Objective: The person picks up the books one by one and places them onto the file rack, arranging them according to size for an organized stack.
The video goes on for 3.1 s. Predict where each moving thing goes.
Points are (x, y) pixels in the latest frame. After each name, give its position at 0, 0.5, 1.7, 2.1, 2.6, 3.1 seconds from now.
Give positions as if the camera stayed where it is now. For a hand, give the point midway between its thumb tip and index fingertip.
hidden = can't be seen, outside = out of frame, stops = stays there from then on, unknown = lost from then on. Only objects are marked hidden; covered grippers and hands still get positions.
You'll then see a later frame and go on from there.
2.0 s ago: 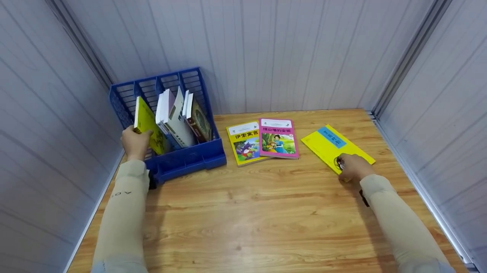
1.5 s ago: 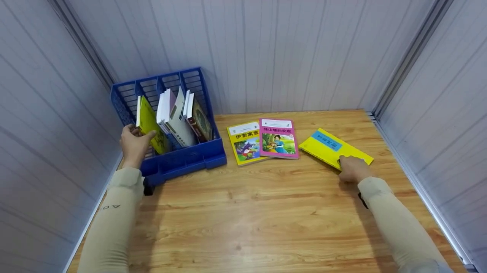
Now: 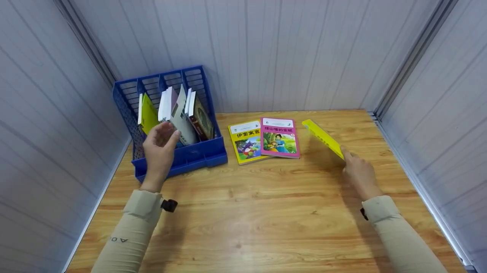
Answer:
yellow book with blue title label: (325, 139) (316, 131) (276, 142) (269, 146) (263, 146) (241, 134)
left hand: (171, 126) (201, 130) (251, 139) (251, 140) (243, 141) (220, 132)
right hand: (343, 154) (336, 148) (294, 156) (286, 158) (280, 160) (281, 160)

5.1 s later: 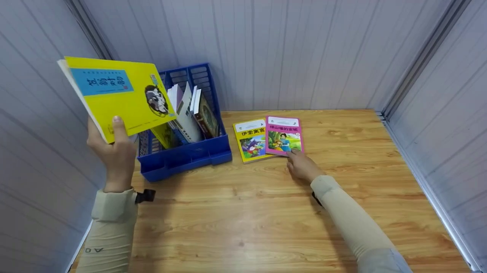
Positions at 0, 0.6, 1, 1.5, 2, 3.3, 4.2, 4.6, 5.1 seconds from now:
yellow book with blue title label: (120, 96) (131, 99) (144, 105) (153, 111) (157, 114) stops
left hand: (110, 107) (124, 107) (137, 107) (145, 107) (151, 108) (157, 119) (152, 119) (174, 121) (204, 127)
right hand: (285, 156) (285, 156) (285, 158) (286, 162) (287, 163) (286, 160) (287, 150) (292, 143) (300, 136)

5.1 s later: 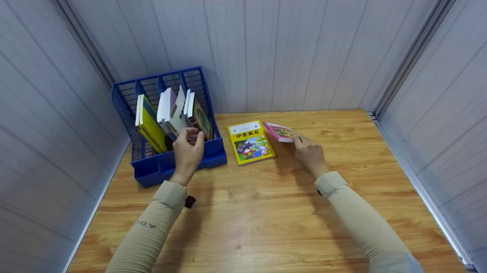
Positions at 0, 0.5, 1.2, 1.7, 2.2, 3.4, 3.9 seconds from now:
pink picture book: (282, 133) (279, 130) (269, 137) (260, 145) (254, 152) (246, 147) (227, 134)
left hand: (198, 130) (222, 137) (232, 135) (237, 133) (235, 133) (224, 130) (204, 119)
right hand: (295, 137) (295, 137) (291, 144) (284, 153) (278, 162) (269, 163) (271, 155)

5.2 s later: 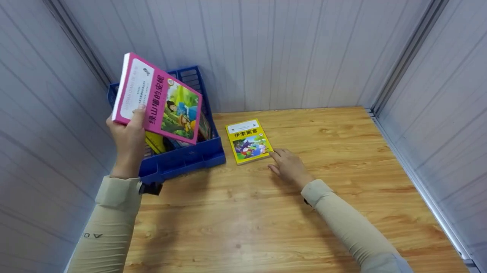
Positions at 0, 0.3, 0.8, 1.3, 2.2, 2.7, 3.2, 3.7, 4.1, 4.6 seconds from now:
pink picture book: (160, 99) (140, 91) (105, 86) (85, 87) (113, 112) (122, 121) (128, 130) (128, 132) stops
yellow picture book with cartoon cover: (249, 141) (249, 141) (249, 141) (249, 141) (249, 141) (249, 141) (250, 142) (253, 146) (257, 151) (263, 157)
left hand: (138, 97) (118, 94) (82, 88) (72, 89) (103, 108) (114, 119) (122, 129) (124, 132) (119, 137) (116, 139)
right hand: (266, 158) (265, 159) (262, 160) (258, 160) (256, 161) (256, 162) (256, 163) (262, 169) (269, 174) (278, 179)

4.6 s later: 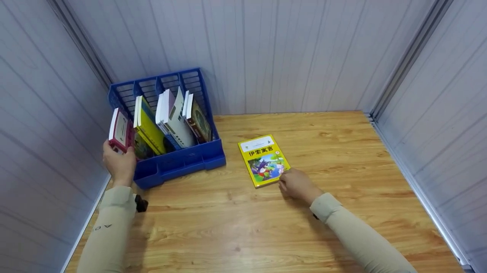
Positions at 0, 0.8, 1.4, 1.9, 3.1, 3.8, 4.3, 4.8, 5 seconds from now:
yellow picture book with cartoon cover: (264, 160) (265, 161) (266, 162) (266, 160) (265, 158) (254, 170) (249, 178) (245, 177) (242, 176)
left hand: (116, 140) (127, 133) (152, 131) (181, 139) (220, 159) (230, 161) (228, 166) (223, 162) (220, 160)
right hand: (279, 183) (281, 171) (279, 173) (280, 167) (284, 160) (273, 165) (268, 170) (265, 171) (264, 171)

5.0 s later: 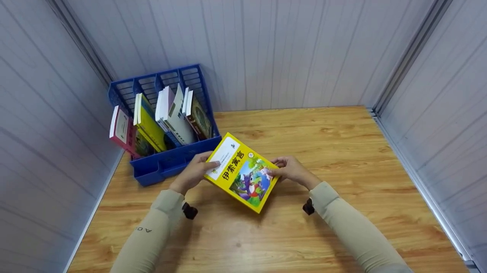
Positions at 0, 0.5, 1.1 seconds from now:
yellow picture book with cartoon cover: (242, 172) (226, 161) (196, 136)
left hand: (221, 157) (203, 148) (168, 130)

